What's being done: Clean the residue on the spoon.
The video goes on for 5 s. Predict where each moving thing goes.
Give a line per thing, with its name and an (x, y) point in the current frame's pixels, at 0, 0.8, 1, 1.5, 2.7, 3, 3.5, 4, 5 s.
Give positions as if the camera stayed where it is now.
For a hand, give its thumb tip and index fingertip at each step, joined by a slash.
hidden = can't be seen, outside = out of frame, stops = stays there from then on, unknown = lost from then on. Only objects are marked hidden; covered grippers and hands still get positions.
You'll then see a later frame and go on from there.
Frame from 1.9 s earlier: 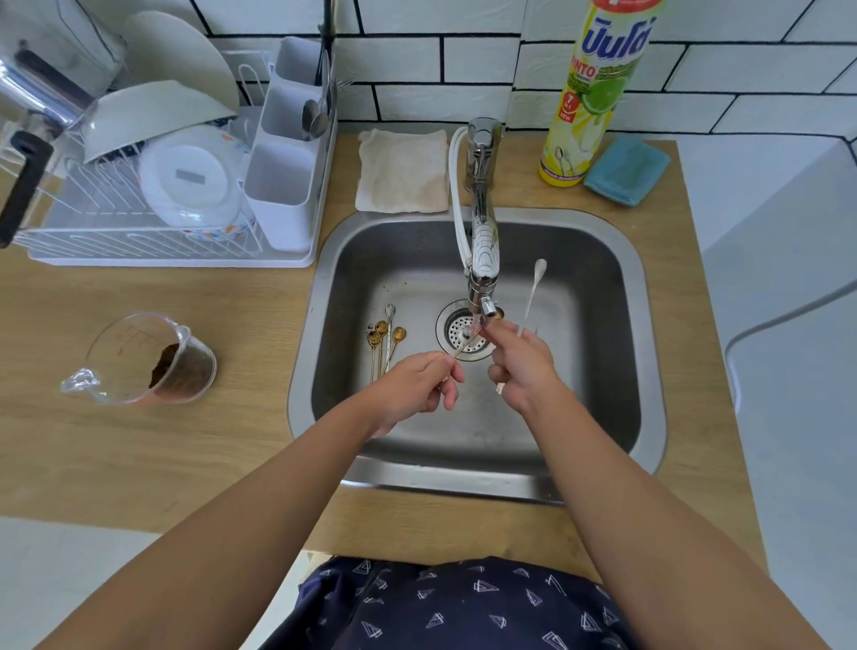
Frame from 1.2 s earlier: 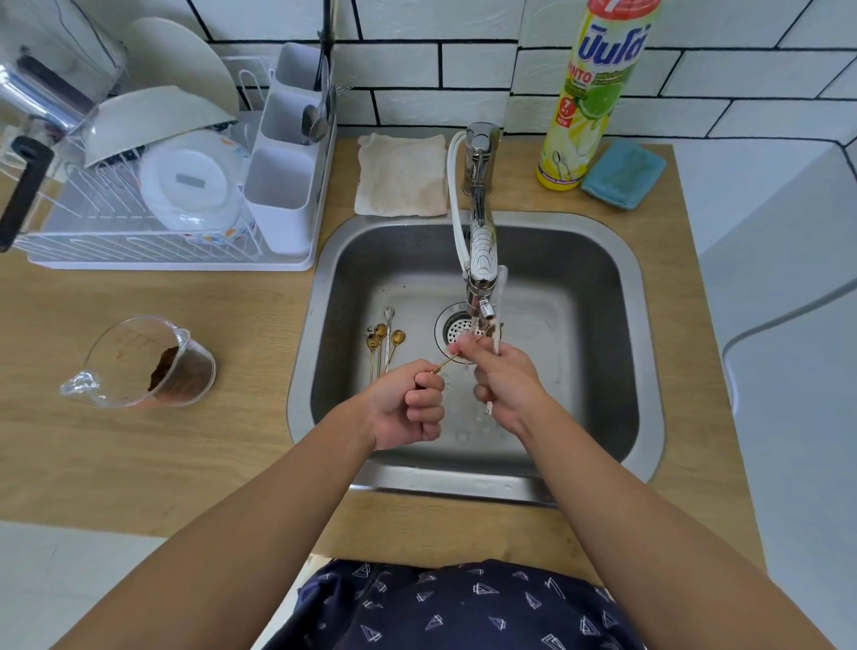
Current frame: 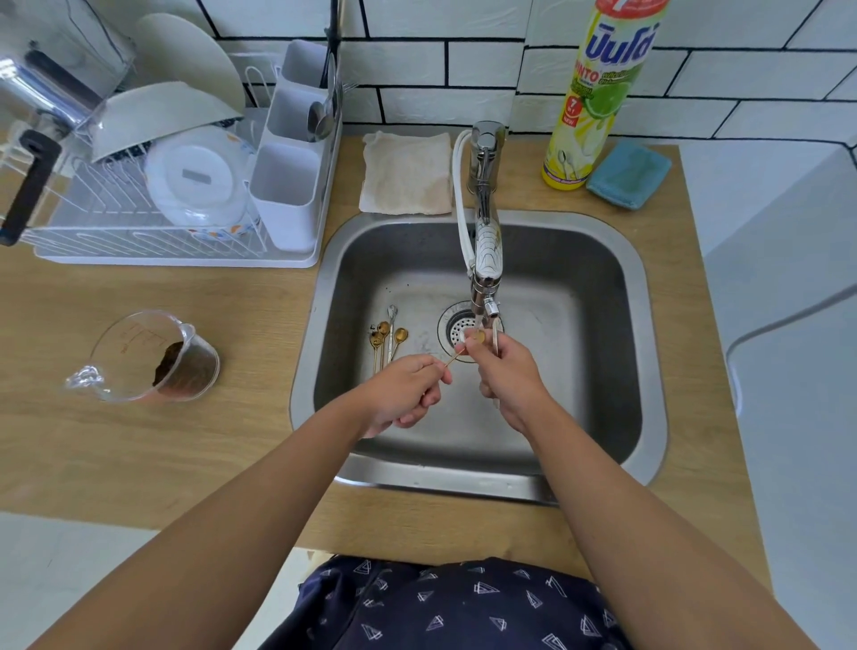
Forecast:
silver long-handled spoon: (495, 340) (489, 341) (497, 332) (501, 331) (504, 325) (476, 328) (490, 327) (500, 331) (542, 318)
gold long-handled spoon: (450, 360) (442, 358) (442, 369) (457, 365) (446, 369) (452, 364) (448, 363) (447, 366) (512, 321)
left hand: (439, 366)/(449, 383) (433, 364)/(442, 381) (440, 366)/(447, 387) (450, 370)/(453, 391) (445, 364)/(458, 380) (448, 370)/(453, 389) (442, 369)/(442, 388) (442, 368)/(445, 388) (484, 328)/(480, 341)
right hand: (470, 337)/(463, 343) (467, 332)/(458, 329) (464, 325)/(467, 338) (465, 332)/(468, 339) (472, 331)/(469, 341) (446, 347)/(460, 338) (474, 321)/(466, 336) (479, 326)/(458, 341) (521, 315)/(510, 316)

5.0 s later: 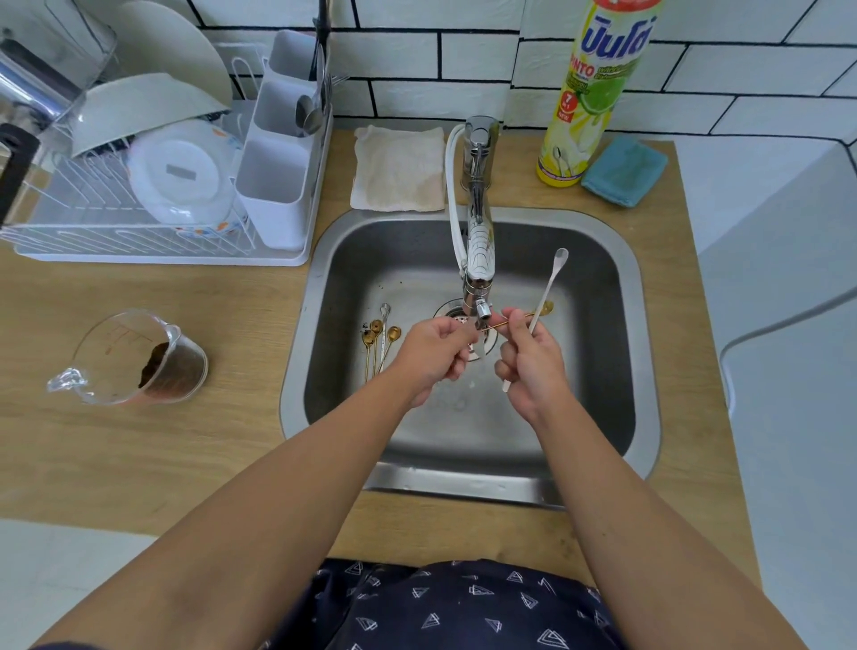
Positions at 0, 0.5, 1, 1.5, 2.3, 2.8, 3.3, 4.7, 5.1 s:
silver long-handled spoon: (536, 318) (531, 316) (545, 312) (542, 313) (522, 304) (537, 326) (534, 330) (489, 336) (485, 337)
gold long-handled spoon: (505, 320) (500, 320) (503, 316) (499, 317) (497, 329) (528, 335) (525, 339) hidden hidden
gold long-handled spoon: (384, 359) (384, 359) (384, 359) (384, 359) (384, 359) (384, 359) (389, 353) (449, 372) (443, 374)
left hand: (477, 328)/(473, 341) (459, 331)/(465, 345) (469, 326)/(471, 340) (467, 327)/(463, 341) (475, 337)/(470, 358) (386, 367)/(380, 355) (374, 368)/(370, 360) (449, 374)/(445, 385) (445, 375)/(440, 385)
right hand: (515, 314)/(503, 316) (505, 311)/(495, 317) (515, 305)/(506, 314) (508, 306)/(500, 318) (508, 304)/(482, 319) (529, 313)/(518, 323) (523, 312)/(507, 319) (451, 334)/(455, 330) (444, 342)/(450, 336)

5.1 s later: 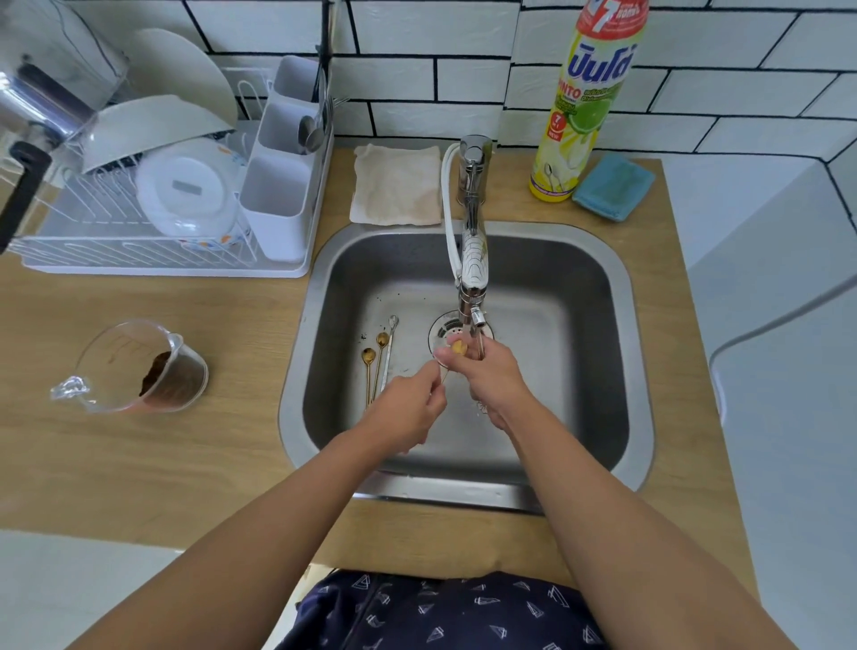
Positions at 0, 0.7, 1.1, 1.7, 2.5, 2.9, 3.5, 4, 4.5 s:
silver long-handled spoon: (481, 346) (487, 346) (485, 346) (492, 337) (487, 341) (478, 340) (520, 330) (567, 338) (550, 335)
gold long-handled spoon: hidden hidden hidden (488, 346) hidden hidden (515, 341) (559, 346) (543, 344)
gold long-handled spoon: (438, 377) (441, 371) (441, 371) (445, 369) (445, 371) (437, 369) (458, 355) (513, 340) (498, 339)
left hand: (442, 384)/(437, 394) (443, 370)/(445, 390) (440, 373)/(442, 394) (444, 376)/(451, 392) (442, 374)/(442, 396) (436, 370)/(435, 392) (446, 367)/(454, 363) (477, 342)/(485, 347) (480, 340)/(469, 354)
right hand: (441, 351)/(446, 345) (450, 350)/(454, 345) (451, 347)/(451, 350) (467, 336)/(451, 342) (466, 329)/(458, 345) (462, 334)/(447, 343) (504, 326)/(486, 334) (541, 328)/(531, 333) (524, 330)/(514, 335)

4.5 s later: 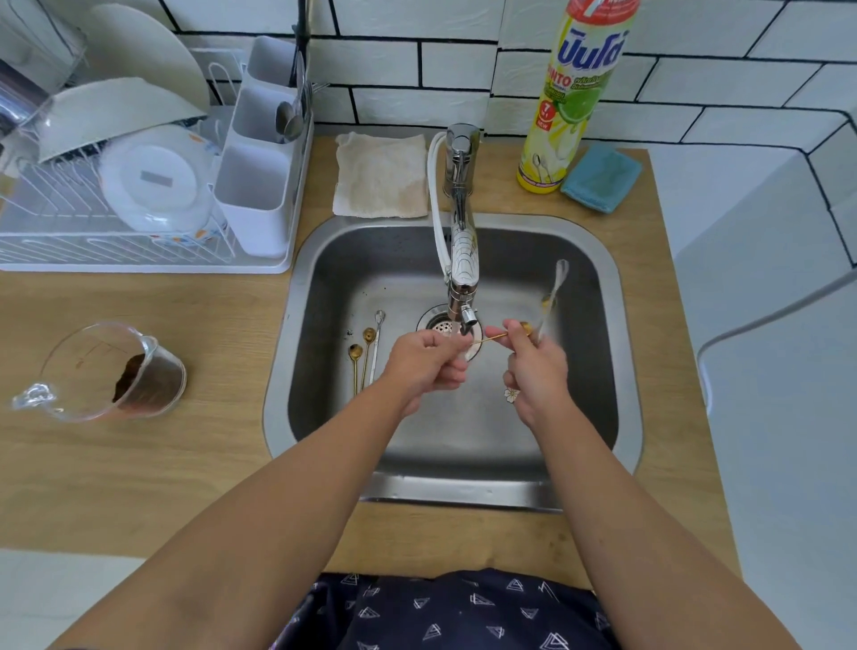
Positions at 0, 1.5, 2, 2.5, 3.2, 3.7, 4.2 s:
silver long-handled spoon: (540, 330) (539, 327) (491, 335) (492, 342) (482, 347) (481, 344) (491, 335)
gold long-handled spoon: (533, 339) (532, 335) (486, 343) (488, 349) (478, 355) (478, 351) (486, 344)
gold long-handled spoon: (490, 338) (482, 335) (446, 343) (447, 345) (441, 349) (439, 356) (446, 351)
left hand: (470, 336)/(459, 351) (458, 339)/(462, 357) (426, 346)/(431, 370) (427, 348)/(432, 370) (425, 350)/(436, 369) (425, 359)/(433, 377) (432, 359)/(439, 370)
right hand: (514, 324)/(504, 330) (503, 311)/(501, 327) (446, 336)/(446, 342) (447, 344)/(453, 344) (436, 351)/(445, 349) (436, 345)/(436, 343) (449, 335)/(442, 341)

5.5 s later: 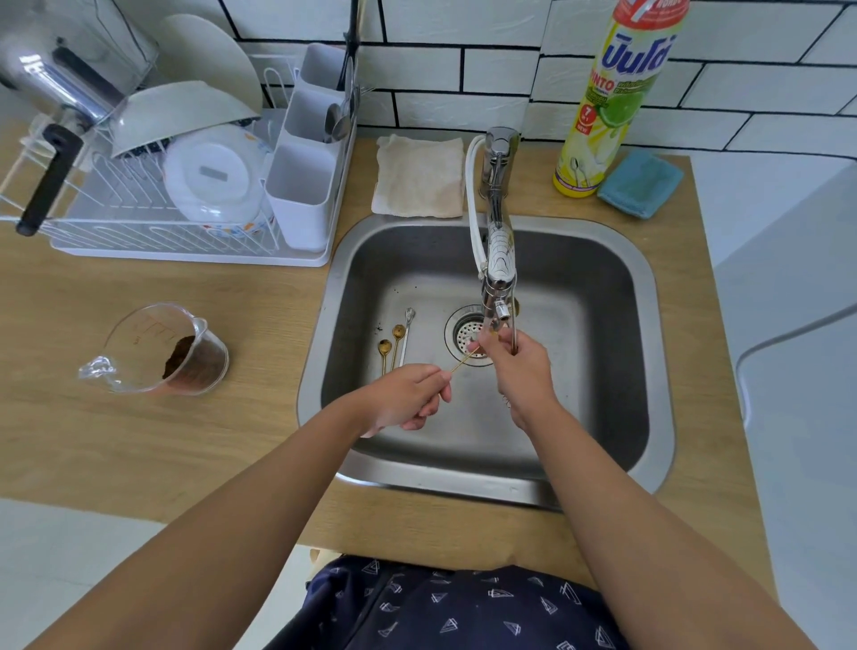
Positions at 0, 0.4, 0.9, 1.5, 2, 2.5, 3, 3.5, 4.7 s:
silver long-handled spoon: (513, 335) (508, 333) (517, 325) (497, 345) (502, 334) (545, 326) (530, 329) (530, 328) (552, 327)
gold long-handled spoon: (512, 344) (507, 344) (511, 337) hidden hidden (534, 337) (523, 339) (523, 339) (542, 337)
gold long-handled spoon: (458, 366) (448, 369) (444, 362) (447, 363) (453, 364) (512, 315) (499, 321) (496, 324) (517, 318)
left hand: (445, 373)/(445, 401) (430, 377)/(410, 399) (434, 364)/(416, 390) (446, 364)/(435, 388) (446, 364)/(436, 388) (486, 333)/(492, 343) (488, 323)/(475, 351) (483, 331)/(457, 366) (484, 327)/(484, 347)
right hand: (486, 331)/(480, 341) (473, 321)/(480, 347) (487, 326)/(474, 330) (462, 342)/(467, 348) (479, 322)/(477, 336) (507, 319)/(506, 316) (491, 327)/(488, 320) (488, 325)/(485, 324) (507, 317)/(508, 326)

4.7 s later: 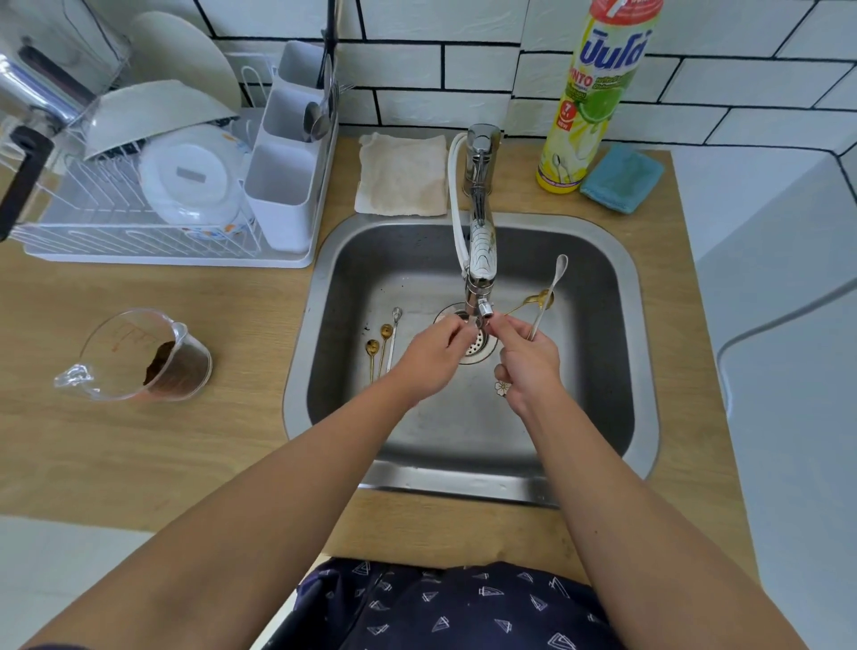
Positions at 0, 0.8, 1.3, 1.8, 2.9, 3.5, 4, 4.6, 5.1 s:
silver long-handled spoon: (537, 323) (529, 317) (527, 335) (511, 343) (490, 344) (494, 336) (491, 333) (495, 330) (487, 337)
gold long-handled spoon: (528, 334) (517, 335) (520, 346) (505, 354) (490, 354) stops
gold long-handled spoon: (502, 315) (514, 328) (515, 341) (499, 350) hidden hidden hidden (487, 338) (480, 336)
gold long-handled spoon: (371, 377) (371, 377) (364, 371) (428, 373) (448, 364) (456, 363) (447, 368) (445, 360) (441, 362)
left hand: (470, 325)/(470, 345) (465, 370)/(447, 396) (366, 370)/(364, 361) (426, 354)/(429, 361) (451, 358)/(459, 377) (451, 360)/(460, 380) (447, 359)/(452, 378) (451, 352)/(451, 369) (440, 346)/(450, 376)
right hand: (492, 314)/(494, 323) (508, 312)/(494, 323) (508, 320)/(495, 322) (474, 334)/(476, 338) (458, 338)/(459, 340) (467, 325)/(458, 331) (470, 323)/(457, 332) (475, 322)/(459, 326) (465, 324)/(456, 330)

